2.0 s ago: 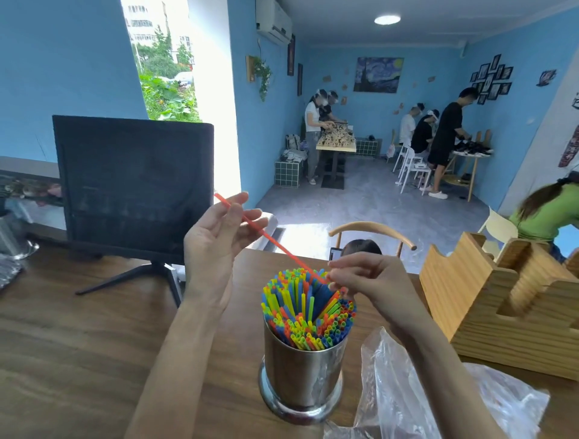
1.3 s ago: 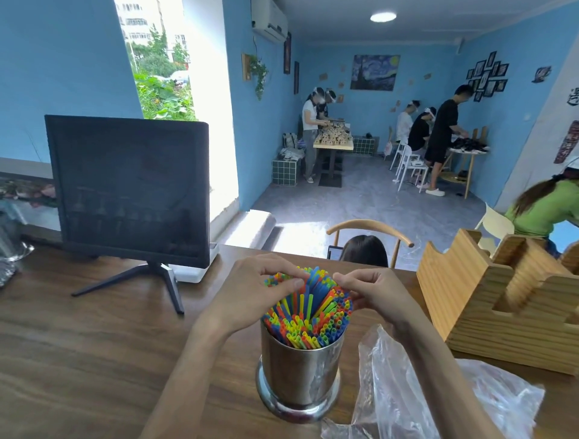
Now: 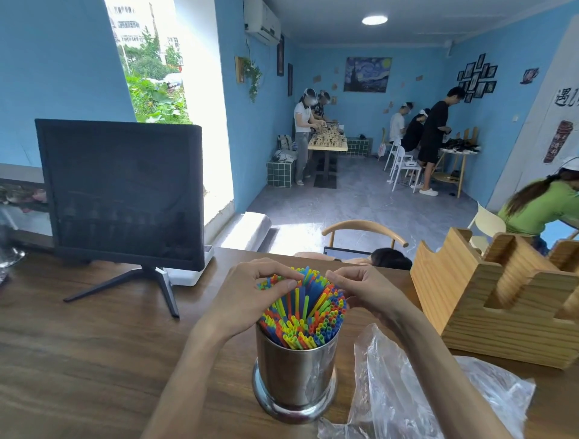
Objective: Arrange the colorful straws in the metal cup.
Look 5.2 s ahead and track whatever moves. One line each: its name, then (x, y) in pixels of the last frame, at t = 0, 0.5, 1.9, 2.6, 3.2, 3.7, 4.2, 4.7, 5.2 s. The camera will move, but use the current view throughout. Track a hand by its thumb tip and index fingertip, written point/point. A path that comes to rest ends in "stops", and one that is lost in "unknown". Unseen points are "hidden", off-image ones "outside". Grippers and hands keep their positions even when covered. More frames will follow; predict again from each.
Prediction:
pair of yellow straws: hidden hidden (318, 223) (287, 269) hidden hidden hidden hidden hidden
blue straw: hidden hidden hidden hidden (318, 254) (261, 233) (273, 239) hidden hidden
yellow straw: hidden hidden hidden hidden hidden hidden hidden (312, 260) (337, 227)
left hand: (295, 279)/(301, 275) (294, 277)/(302, 273) (285, 243)/(296, 239) (291, 249)/(293, 263) (302, 275)/(312, 271) (260, 218)/(281, 229) (288, 243)/(272, 182) (301, 266)/(306, 257) (291, 243)/(295, 266)
right hand: (325, 273)/(321, 288) (332, 275)/(322, 288) (393, 183)/(378, 193) (300, 264)/(306, 277) (339, 208)/(338, 217) (329, 241)/(323, 238) (308, 259)/(307, 276) (326, 224)/(323, 241) (401, 182)/(386, 193)

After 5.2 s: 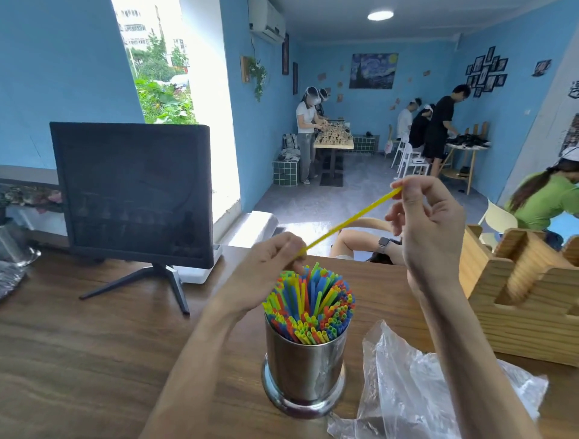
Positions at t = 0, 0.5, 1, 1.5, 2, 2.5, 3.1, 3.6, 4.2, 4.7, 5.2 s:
yellow straw: (346, 224) (269, 240) (289, 274) (302, 289) (302, 288) (299, 289) hidden hidden hidden hidden hidden
bunch of green and blue straws: hidden hidden hidden hidden hidden hidden (334, 253) (327, 221) (280, 244) (293, 229) (297, 265)
left hand: (299, 240)/(304, 263) (229, 190)/(247, 202) (294, 232)/(303, 235) (314, 258)/(316, 266) (312, 264)/(319, 262) (310, 264)/(317, 262) (317, 258)/(323, 233) (300, 246)/(309, 238) (274, 210)/(281, 204) (298, 199)/(274, 150) (306, 234)/(300, 211)
right hand: (410, 177)/(395, 189) (328, 276)/(325, 275) (332, 264)/(328, 281) (329, 269)/(325, 273) (327, 267)/(323, 270) (323, 270)/(323, 264) (350, 217)/(347, 209) (385, 183)/(389, 169) (304, 303)/(298, 294) (300, 286)/(300, 273) (349, 258)/(343, 259)

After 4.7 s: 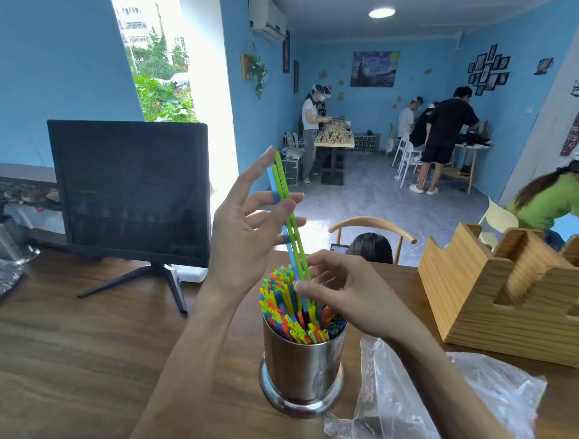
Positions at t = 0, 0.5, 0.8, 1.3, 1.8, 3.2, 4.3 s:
bunch of green and blue straws: (289, 228) (293, 265) (303, 298) hidden hidden hidden hidden
left hand: (294, 198)/(270, 148) (303, 233)/(297, 210) (307, 273)/(308, 269) (309, 271)/(316, 261) (299, 272)/(310, 265) (302, 238)/(319, 243) (310, 286)/(306, 281)
right hand: (296, 285)/(296, 273) (346, 257)/(340, 259) (341, 272)/(340, 267) (338, 266)/(329, 282) (333, 270)/(329, 284) (381, 161)/(379, 153) (313, 264)/(316, 277)

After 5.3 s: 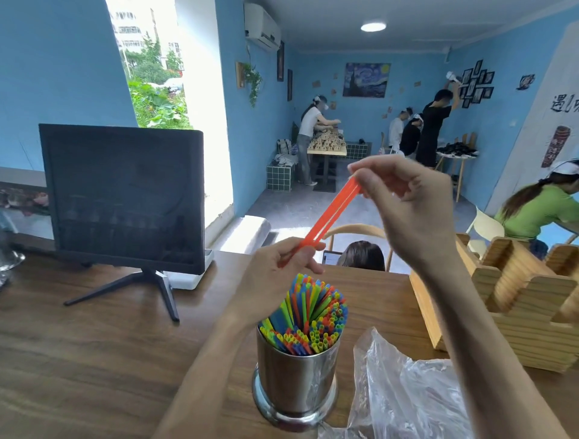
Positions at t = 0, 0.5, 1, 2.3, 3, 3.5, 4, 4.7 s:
bunch of red straws: (326, 220) (259, 231) (300, 287) (280, 291) (270, 285) hidden hidden hidden
red straw: hidden hidden hidden (325, 224) (281, 243) hidden hidden hidden
left hand: (312, 248)/(322, 246) (242, 199)/(254, 195) (309, 266)/(313, 258) (281, 247)/(286, 234) (231, 202)/(230, 180) (302, 242)/(318, 230) (293, 243)/(303, 232) (297, 226)/(304, 226)
right hand: (357, 173)/(354, 163) (295, 285)/(293, 279) (305, 239)/(308, 225) (378, 190)/(376, 190) (334, 251)/(340, 253) (297, 303)/(303, 302) (332, 255)/(328, 261) (312, 262)/(309, 253)

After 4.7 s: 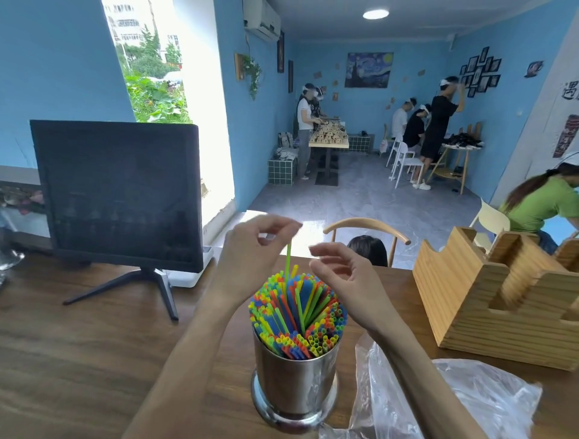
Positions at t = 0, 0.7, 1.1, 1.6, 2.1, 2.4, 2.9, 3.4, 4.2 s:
green straw: (288, 265) (341, 244) (297, 297) hidden hidden hidden hidden hidden hidden
blue straw: hidden hidden hidden hidden hidden hidden (324, 267) (302, 240) (262, 256)
left hand: (295, 224)/(303, 224) (284, 285)/(275, 283) (288, 283)/(289, 286) (281, 279)/(286, 269) (273, 273)/(279, 273) (273, 272)/(279, 272) (281, 257)/(287, 247) (257, 244)/(263, 244) (252, 224)/(256, 195)
right hand: (312, 261)/(309, 251) (386, 217)/(378, 215) (293, 281)/(297, 279) (321, 263)/(319, 262) (321, 268)/(315, 287) (318, 271)/(316, 285) (334, 231)/(332, 244) (367, 221)/(356, 230) (341, 265)/(339, 270)

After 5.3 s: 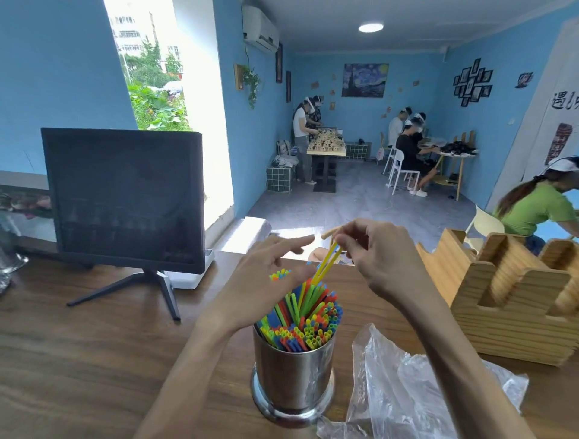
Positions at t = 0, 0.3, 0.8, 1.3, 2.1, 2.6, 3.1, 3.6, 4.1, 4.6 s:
bunch of yellow and blue straws: (323, 267) (319, 255) (278, 225) (318, 225) (297, 283) hidden hidden hidden hidden hidden
left hand: (310, 263)/(316, 236) (327, 256)/(331, 264) (277, 212)/(277, 215) (278, 244)/(279, 239) (300, 289)/(296, 269) (305, 290)/(310, 270) (310, 294)/(311, 270) (311, 292)/(314, 271) (314, 265)/(322, 261) (309, 263)/(312, 254)
right hand: (337, 235)/(333, 240) (325, 221)/(321, 222) (314, 254)/(304, 265) (348, 212)/(346, 207) (299, 280)/(300, 275) (318, 267)/(317, 279) (319, 266)/(321, 277) (313, 282)/(317, 275) (307, 243)/(302, 233) (304, 248)/(307, 234)

